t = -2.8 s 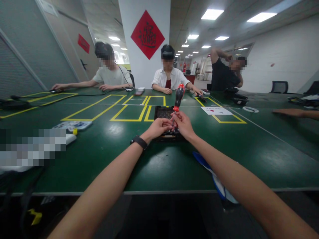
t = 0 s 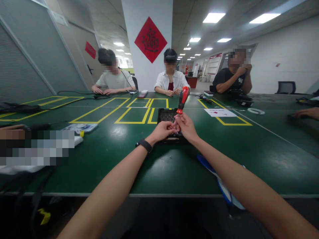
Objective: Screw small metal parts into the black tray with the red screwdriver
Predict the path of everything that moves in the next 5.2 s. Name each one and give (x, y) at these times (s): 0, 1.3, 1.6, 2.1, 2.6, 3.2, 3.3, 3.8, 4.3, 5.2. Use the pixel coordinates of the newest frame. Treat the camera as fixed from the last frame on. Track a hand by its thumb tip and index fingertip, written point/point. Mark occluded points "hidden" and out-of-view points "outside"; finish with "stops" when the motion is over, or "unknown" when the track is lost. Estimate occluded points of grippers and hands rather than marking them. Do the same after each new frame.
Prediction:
red and black screwdriver: (181, 106) (181, 106) (181, 106) (179, 105) (192, 109) (192, 115) (191, 116) (198, 113) (197, 113) (200, 111)
left hand: (178, 131)/(176, 131) (177, 131)/(177, 130) (178, 132)/(176, 130) (177, 132)/(177, 131) (175, 128)/(176, 126) (171, 121)/(172, 121) (171, 121)/(172, 121) (169, 122)/(172, 123) (172, 124)/(169, 127) (172, 124)/(172, 125)
right hand: (178, 117)/(175, 117) (179, 117)/(175, 118) (178, 117)/(177, 119) (177, 117)/(174, 117) (188, 109)/(187, 110) (187, 118)/(187, 115) (186, 118)/(187, 115) (194, 112)/(193, 114) (194, 111)/(191, 115) (198, 109)/(196, 115)

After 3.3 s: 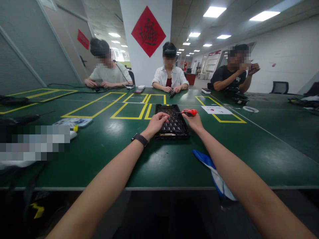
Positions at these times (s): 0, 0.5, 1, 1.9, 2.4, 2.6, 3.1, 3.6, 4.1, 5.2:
red and black screwdriver: (188, 112) (195, 110) (194, 109) (197, 108) (193, 104) (194, 105) (190, 108) (189, 110) (190, 109) (186, 104)
left hand: (168, 117)/(170, 117) (166, 118)/(170, 119) (169, 120)/(167, 123) (170, 120)/(169, 121) (172, 126)/(171, 125) (173, 126)/(173, 126) (175, 125)/(175, 127) (176, 125)/(175, 130) (176, 127)/(175, 132) (177, 129)/(176, 130)
right hand: (184, 115)/(184, 111) (191, 109)/(190, 110) (191, 107)/(188, 111) (196, 105)/(193, 111) (188, 103)/(184, 109) (188, 104)/(185, 108) (185, 107)/(183, 114) (184, 108)/(183, 116) (185, 107)/(183, 114) (183, 108)/(179, 109)

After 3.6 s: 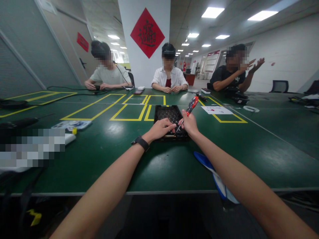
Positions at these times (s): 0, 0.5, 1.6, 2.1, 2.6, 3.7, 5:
red and black screwdriver: (189, 111) (190, 109) (186, 105) (183, 104) stops
right hand: (184, 109)/(183, 117) (185, 108)/(183, 115) (183, 109)/(179, 110) stops

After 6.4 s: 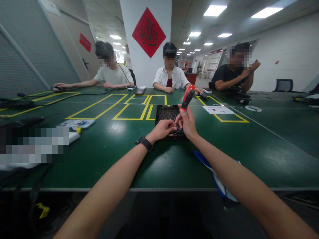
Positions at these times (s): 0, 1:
red and black screwdriver: (185, 104) (150, 114)
left hand: (176, 129)/(175, 130) (148, 121)/(147, 124)
right hand: (182, 110)/(179, 107) (184, 119)/(185, 119)

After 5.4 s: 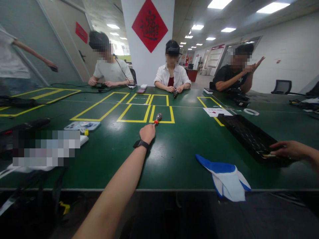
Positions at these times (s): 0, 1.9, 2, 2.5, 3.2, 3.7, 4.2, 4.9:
red and black screwdriver: (157, 121) (158, 121) (158, 120) (159, 121) (156, 112) (184, 118) (195, 122) (189, 120)
black tray: hidden (252, 137) (252, 137) (244, 136) (172, 129) (173, 126) (171, 129) (173, 129)
small brass-colored metal part: hidden (267, 145) (258, 143) (242, 141) (172, 137) (173, 135) (170, 136) (172, 138)
left hand: (154, 125)/(152, 129) (155, 125)/(153, 130) (155, 125)/(153, 130) (157, 126)/(154, 130) (154, 121)/(154, 127) (172, 126)/(169, 133) (157, 122)/(156, 122) (159, 124)/(158, 123)

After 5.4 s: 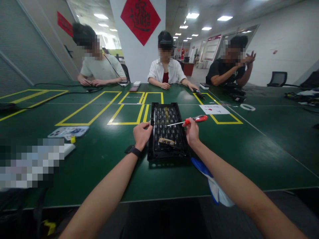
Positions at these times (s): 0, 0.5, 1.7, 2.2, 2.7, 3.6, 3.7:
red and black screwdriver: (190, 121) (190, 121) (201, 118) (185, 131) stops
small brass-colored metal part: (167, 141) (166, 140) (165, 140) (163, 138) (162, 139) (161, 136) (161, 136)
left hand: (150, 126)/(151, 123) (151, 125)/(150, 116) (149, 127)/(151, 120) (147, 126)/(150, 122) stops
right hand: (191, 118)/(188, 122) (193, 119)/(189, 121) (199, 114)/(196, 121) (183, 128)/(188, 131) (164, 139)/(165, 139) (167, 137)/(163, 134) (167, 137)/(163, 133)

